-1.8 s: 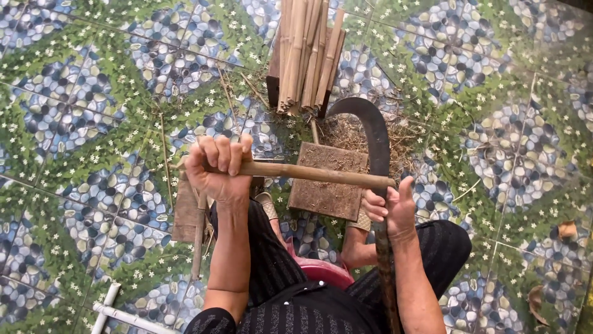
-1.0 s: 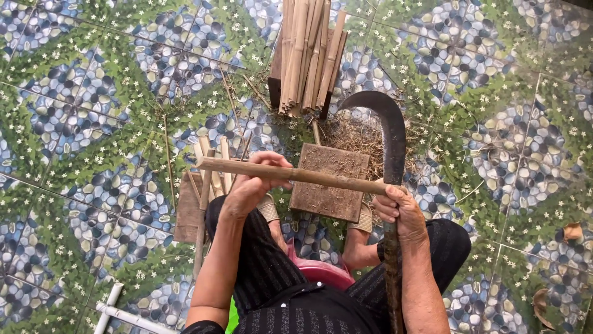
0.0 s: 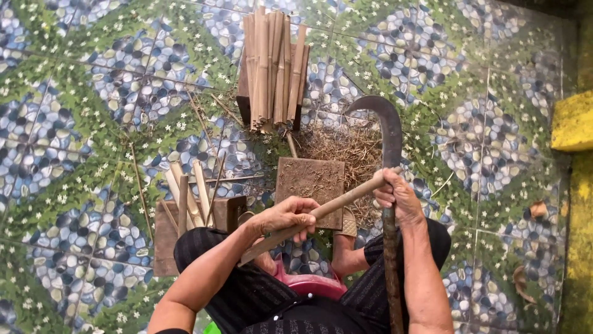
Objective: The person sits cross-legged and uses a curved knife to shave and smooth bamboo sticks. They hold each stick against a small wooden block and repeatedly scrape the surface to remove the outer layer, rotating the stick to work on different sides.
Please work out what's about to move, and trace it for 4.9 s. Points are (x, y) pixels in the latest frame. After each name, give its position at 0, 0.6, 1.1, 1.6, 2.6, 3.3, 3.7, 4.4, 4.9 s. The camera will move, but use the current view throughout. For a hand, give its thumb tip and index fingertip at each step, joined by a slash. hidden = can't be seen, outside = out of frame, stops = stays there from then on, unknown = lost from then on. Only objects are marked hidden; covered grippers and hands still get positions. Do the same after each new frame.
split bamboo stick: (313, 216) (307, 179) (297, 188) (304, 191) (273, 208) (280, 210) (276, 208) (285, 214) (287, 210)
long-handled curved knife: (390, 227) (374, 244) (377, 245) (396, 255) (375, 262) (384, 253) (386, 261) (399, 261) (393, 249)
left hand: (315, 221)/(322, 218) (305, 185)/(311, 177) (293, 188)/(302, 183) (298, 190)/(309, 184) (275, 196)/(281, 191) (282, 203)/(289, 194) (277, 201)/(285, 190) (284, 207)/(295, 198) (287, 204)/(297, 196)
right hand: (384, 167)/(383, 181) (332, 196)/(334, 193) (338, 183)/(337, 184) (345, 178)/(344, 184) (305, 210)/(299, 204) (324, 185)/(321, 174) (313, 197)/(309, 186) (339, 177)/(334, 169) (340, 172)/(337, 170)

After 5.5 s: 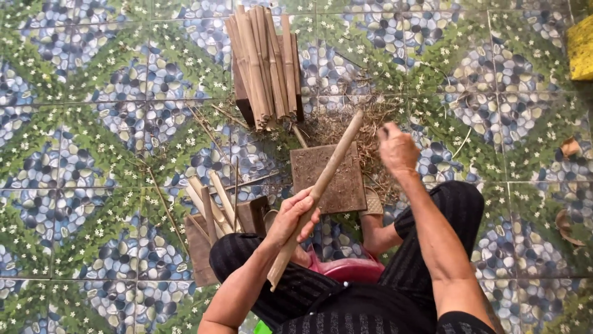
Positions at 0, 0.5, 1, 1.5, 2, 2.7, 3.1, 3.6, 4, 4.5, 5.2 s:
long-handled curved knife: (440, 232) (411, 229) (433, 211) (419, 222) (423, 206) (430, 204) (409, 220) (431, 225) (412, 221) (427, 228) (434, 228)
left hand: (310, 201)/(321, 188) (307, 191)/(313, 185) (314, 204)/(323, 192) (308, 190)/(315, 177) (314, 191)/(321, 181) (314, 200)/(321, 186) (315, 198)/(323, 187) (316, 198)/(322, 183) (318, 207)/(321, 188) (319, 203)/(322, 183) (322, 210)/(325, 192)
right hand: (382, 130)/(382, 134) (337, 194)/(329, 191) (365, 135)/(366, 142) (337, 178)/(341, 184) (360, 149)/(361, 154) (372, 136)/(375, 142) (343, 184)/(338, 187) (367, 141)/(367, 146) (347, 175)/(342, 177) (358, 162)/(353, 170) (371, 145)/(370, 148)

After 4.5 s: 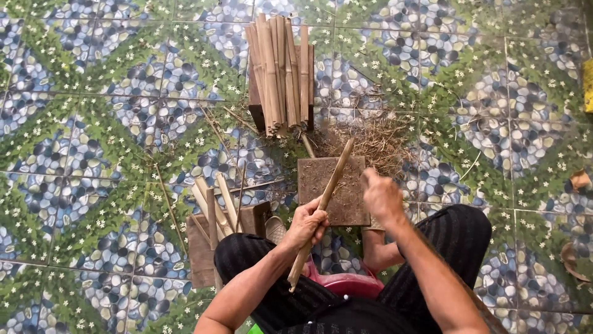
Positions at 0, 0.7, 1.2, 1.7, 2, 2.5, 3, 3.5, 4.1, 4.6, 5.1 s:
split bamboo stick: (321, 212) (322, 220) (324, 227) (325, 215) (325, 232) (320, 216) (325, 220) (323, 222) (326, 217) (328, 221) (329, 222)
long-handled curved knife: (433, 251) (439, 251) (426, 237) (406, 256) (429, 239) (403, 256) (428, 237) (422, 243) (413, 251) (447, 244) (428, 244)
left hand: (325, 216)/(329, 196) (327, 224)/(332, 205) (328, 231)/(338, 210) (328, 222)/(332, 230) (332, 236)/(341, 213) (326, 220)/(327, 231) (331, 233)/(337, 206) (327, 231)/(331, 206) (333, 219)/(330, 227) (333, 228)/(341, 210) (336, 230)/(342, 211)
right hand: (367, 178)/(362, 186) (381, 162)/(379, 165) (369, 182)/(364, 182) (347, 219)/(340, 216) (373, 182)/(370, 181) (346, 219)/(339, 215) (385, 170)/(381, 169) (366, 192)/(361, 193) (352, 213)/(348, 213) (389, 168)/(388, 169) (363, 196)/(358, 199)

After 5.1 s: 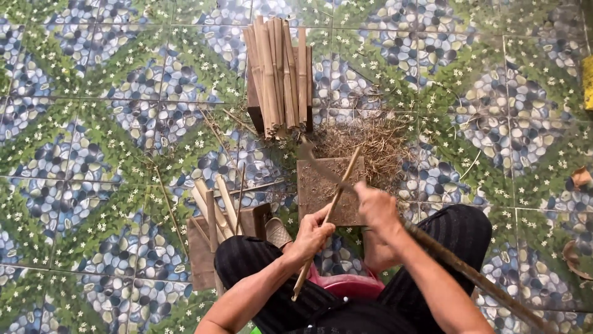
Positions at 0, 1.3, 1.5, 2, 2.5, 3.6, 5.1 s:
long-handled curved knife: (424, 240) (413, 255) (422, 245) (438, 252) (437, 249) (428, 260) (431, 253)
left hand: (333, 229)/(339, 210) (329, 215)/(332, 203) (327, 220)/(330, 200) (330, 219)/(334, 204) (331, 226)/(334, 209) (321, 208)/(329, 200) (321, 209)/(331, 202)
right hand: (359, 194)/(355, 198) (358, 218)/(346, 212) (364, 197)/(357, 201) (380, 168)/(380, 172) (376, 176)/(372, 179) (364, 188)/(364, 188) (382, 172)/(382, 171)

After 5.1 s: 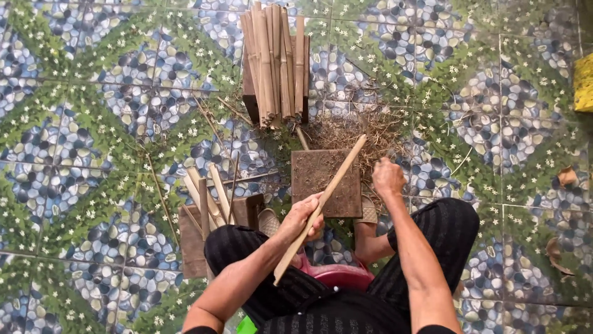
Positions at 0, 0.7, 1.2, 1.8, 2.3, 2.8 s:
split bamboo stick: (320, 208) (313, 200) (301, 182) (316, 178) stops
long-handled curved knife: (423, 247) (421, 251) (363, 259) (366, 262) hidden hidden
left hand: (317, 199)/(326, 192) (309, 194)/(320, 186) (296, 178)/(304, 168) (313, 173)/(320, 166) (315, 170)/(319, 160) (313, 170)/(318, 160)
right hand: (378, 166)/(378, 166) (374, 175)/(378, 176) (343, 229)/(349, 212) (352, 240)/(346, 227) unknown

